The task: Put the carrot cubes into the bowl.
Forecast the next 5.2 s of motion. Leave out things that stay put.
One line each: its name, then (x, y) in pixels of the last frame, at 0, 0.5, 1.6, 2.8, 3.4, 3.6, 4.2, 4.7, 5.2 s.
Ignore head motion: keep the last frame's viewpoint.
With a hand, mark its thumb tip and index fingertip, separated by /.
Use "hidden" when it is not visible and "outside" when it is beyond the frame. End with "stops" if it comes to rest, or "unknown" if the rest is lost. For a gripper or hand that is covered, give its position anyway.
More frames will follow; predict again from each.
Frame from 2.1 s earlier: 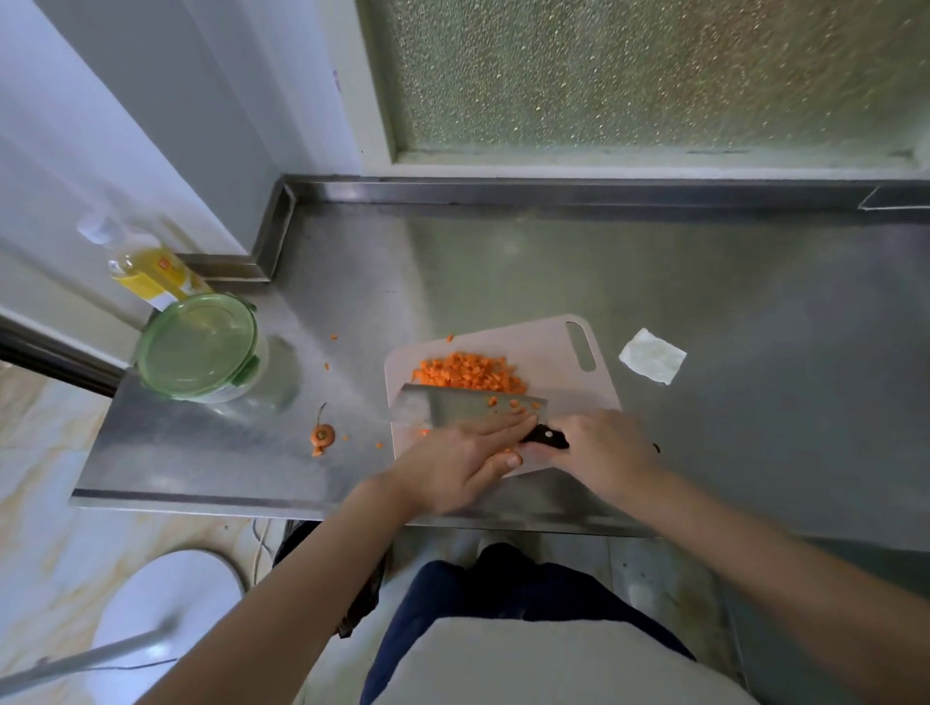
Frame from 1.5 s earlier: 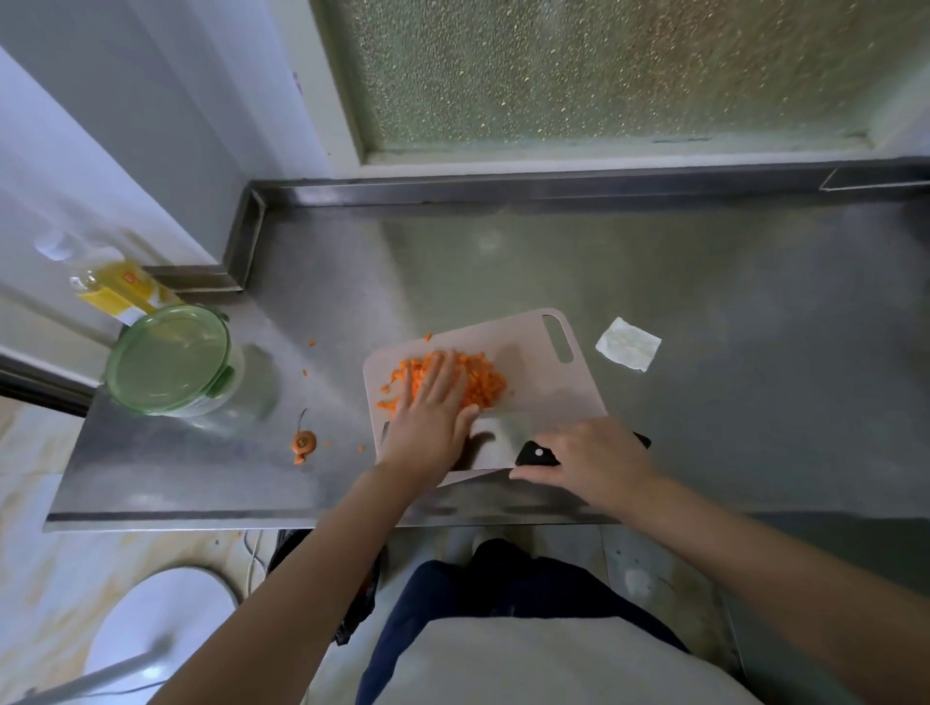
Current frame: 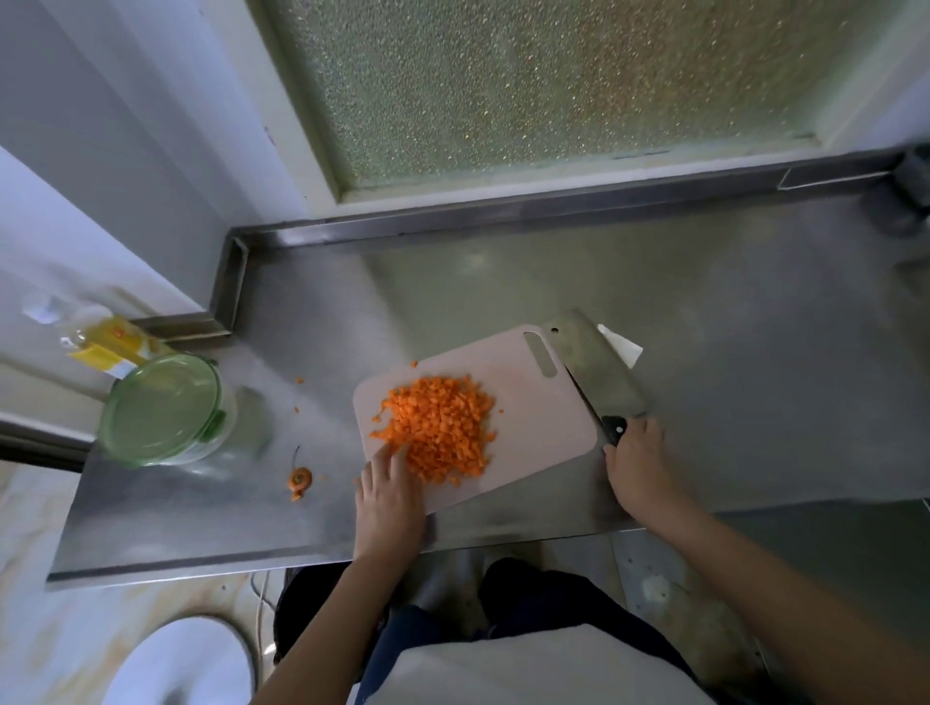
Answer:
cleaver with black handle: (610, 392) (590, 404) stops
round green lid: (160, 407) (160, 407) (192, 473) (198, 507) (186, 514) (180, 502) (238, 377) (294, 342) (279, 326)
clear plastic bowl: (189, 427) (189, 427) (218, 480) (236, 505) (233, 509) (225, 500) (220, 506) stops
left hand: (409, 473)/(404, 442) (208, 525)/(217, 508) (165, 482)/(166, 524) (195, 509)/(189, 513) (184, 468)/(172, 507) (165, 460)/(170, 491) (187, 426)/(176, 398) (246, 439)/(252, 407) (351, 401)/(362, 379)
right hand: (608, 447)/(632, 433) (300, 446)/(315, 439) (261, 462)/(276, 475) (255, 480)/(295, 470) (259, 475)/(302, 451) (250, 457)/(285, 425) (335, 348)/(340, 365) (366, 345)/(385, 343) (522, 488)/(513, 482)

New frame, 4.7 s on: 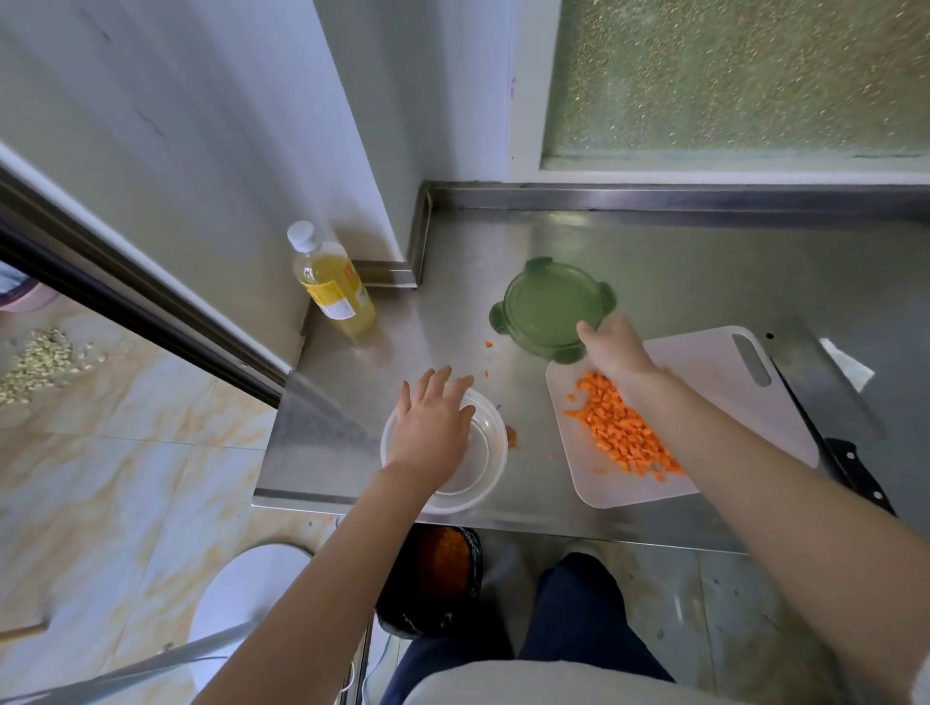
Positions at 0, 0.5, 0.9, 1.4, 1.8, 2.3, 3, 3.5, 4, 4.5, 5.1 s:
pink cutting board: (689, 407) (689, 407) (689, 407) (679, 414) (597, 353) (515, 341) (533, 321) (522, 341) (513, 318) (510, 334) (500, 307)
round green lid: (552, 308) (539, 289) stops
pile of diced carrot: (622, 427) (622, 427) (622, 427) (636, 411) (578, 366) (489, 361) (501, 357) (494, 378) (486, 360) (496, 372) (485, 351)
left hand: (466, 397)/(466, 365) (564, 375)/(567, 355) (567, 378)/(563, 364) (566, 361)/(557, 342) (543, 312)/(548, 285) (434, 359)/(454, 354) (414, 407)/(423, 394) (445, 382)/(451, 349) (420, 427)/(436, 412) (452, 340)/(458, 309) (431, 427)/(447, 419)
right hand: (581, 321)/(589, 322) (733, 497)/(717, 489) (679, 489)/(695, 485) (661, 480)/(660, 454) (618, 427)/(611, 402) (539, 406)/(530, 385) (552, 398)/(543, 378) (547, 415)/(534, 393) (536, 395)/(525, 377) (541, 406)/(526, 388) (530, 386)/(516, 368)

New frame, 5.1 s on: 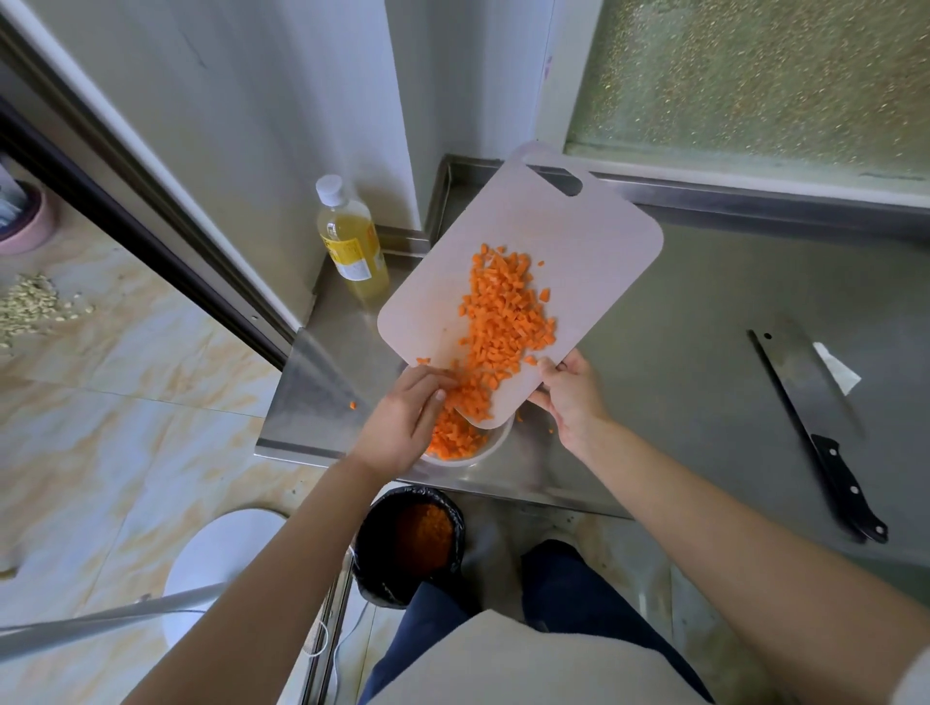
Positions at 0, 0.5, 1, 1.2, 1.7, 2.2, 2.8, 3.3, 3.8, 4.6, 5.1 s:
pink cutting board: (519, 281) (518, 301) (521, 297) (519, 282) (533, 276) (513, 268) (484, 279) (469, 275) (449, 270) (458, 274) (461, 269)
pile of diced carrot: (503, 320) (504, 347) (511, 338) (509, 325) (519, 317) (506, 310) (483, 323) (470, 318) (445, 421) stops
left hand: (445, 387)/(458, 384) (488, 287)/(490, 254) (473, 368)/(484, 358) (455, 387)/(465, 378) (459, 356)/(460, 319) (473, 364)/(469, 323) (368, 310)/(370, 298) (344, 316)/(364, 316) (330, 311)/(353, 310) (340, 319)/(359, 319) (341, 315)/(361, 316)
right hand: (541, 360)/(529, 341) (536, 377)/(526, 357) (540, 375)/(530, 352) (537, 365)/(526, 342) (542, 361)/(535, 341) (528, 355)/(519, 331) (520, 352)/(503, 330) (482, 290)/(501, 247) (439, 384)/(452, 336) (429, 273)/(429, 230) (438, 410)/(430, 371)

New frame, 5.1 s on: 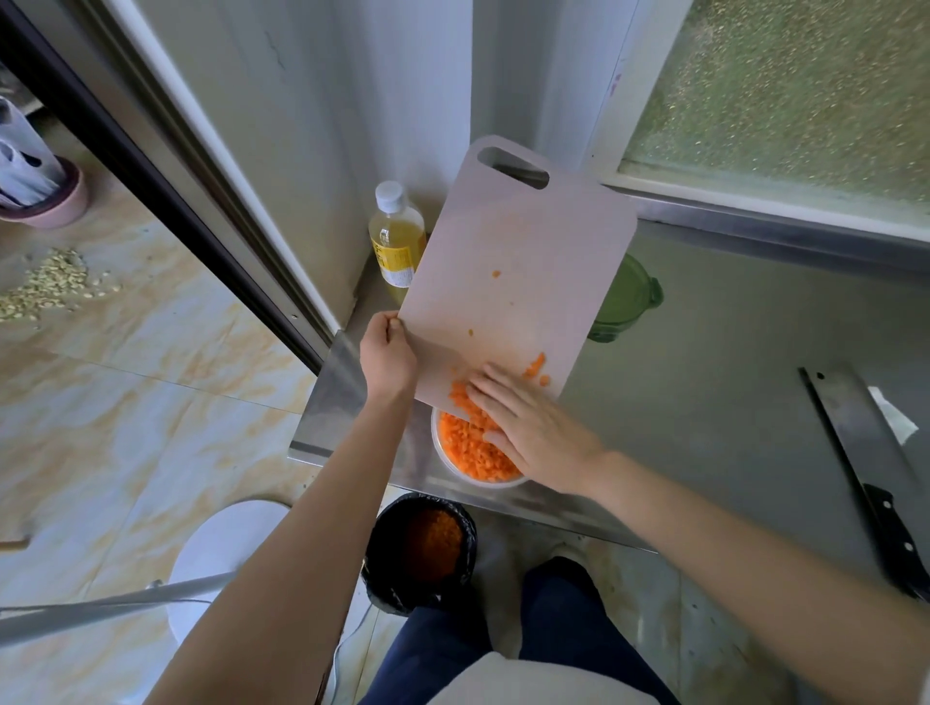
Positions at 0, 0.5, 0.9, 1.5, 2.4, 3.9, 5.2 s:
pink cutting board: (513, 285) (500, 270) (501, 262) (601, 301) (747, 404) (769, 404) (769, 404)
round green lid: (620, 295) (620, 295) (620, 295) (620, 295) (620, 295) (653, 270) (485, 422)
left hand: (387, 324)/(408, 326) (380, 321)/(401, 322) (381, 320)/(402, 320) (489, 338)/(508, 329) (637, 443)/(648, 420) (581, 374)/(564, 355) (440, 416)/(429, 409)
right hand: (482, 430)/(473, 387) (509, 400)/(512, 347) (529, 425)/(516, 417) (678, 413)/(675, 435) (815, 498)/(809, 510) (659, 311)/(661, 309) (545, 417)/(561, 439)

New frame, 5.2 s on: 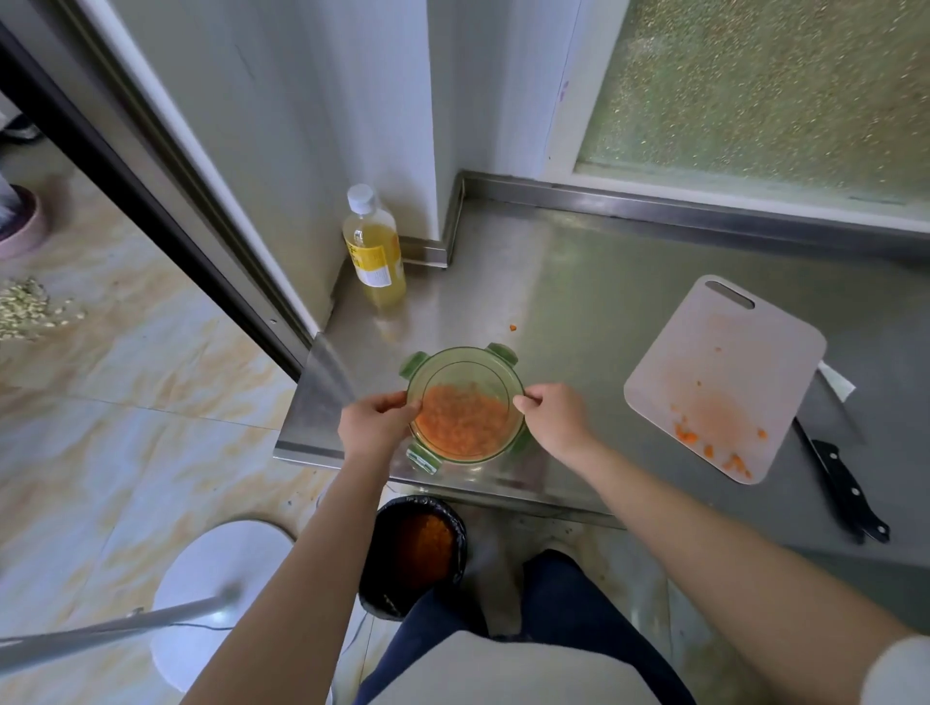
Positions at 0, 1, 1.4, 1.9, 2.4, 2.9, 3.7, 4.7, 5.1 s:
left hand: (422, 405)/(411, 400) (477, 422)/(455, 351) (478, 423)/(455, 352) (478, 423)/(456, 354) (478, 425)/(455, 353) (460, 409)/(416, 349) (431, 470)/(440, 431) (420, 449)/(435, 423) (425, 413)/(415, 423)
right hand: (521, 399)/(538, 415) (496, 360)/(492, 352) (497, 364)/(492, 344) (508, 452)/(498, 361) (540, 494)/(532, 402) (492, 447)/(494, 358) (492, 442)/(493, 354) (491, 443)/(502, 353) (572, 414)/(573, 370)

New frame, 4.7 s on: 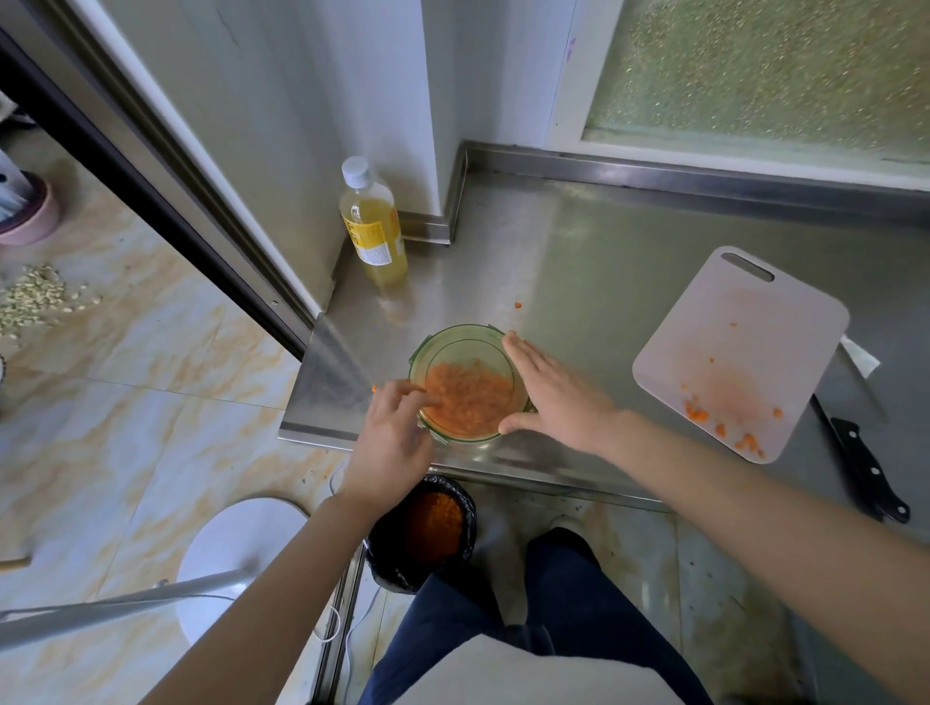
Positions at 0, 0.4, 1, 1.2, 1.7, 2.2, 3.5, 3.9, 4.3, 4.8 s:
round green lid: (469, 381) (475, 382) (489, 252) (503, 235) (535, 223) stops
clear plastic bowl: (469, 391) (475, 392) (493, 268) (506, 252) (535, 241) stops
pile of diced carrot: (468, 398) (475, 398) (494, 269) (507, 253) (536, 241) stops
left hand: (421, 429)/(436, 403) (426, 393)/(416, 403) (453, 280)/(451, 289) (469, 260)/(464, 270) (508, 267)/(498, 265) (618, 378)/(644, 347) (602, 377)/(645, 352) stops
right hand: (493, 423)/(504, 331) (577, 393)/(579, 348) (583, 402)/(573, 346) (584, 403)/(572, 347) (588, 403)/(573, 347) (718, 362)/(728, 321) (703, 378)/(711, 361) (703, 397)/(704, 373) (708, 429)/(729, 407) (649, 405)/(655, 396)

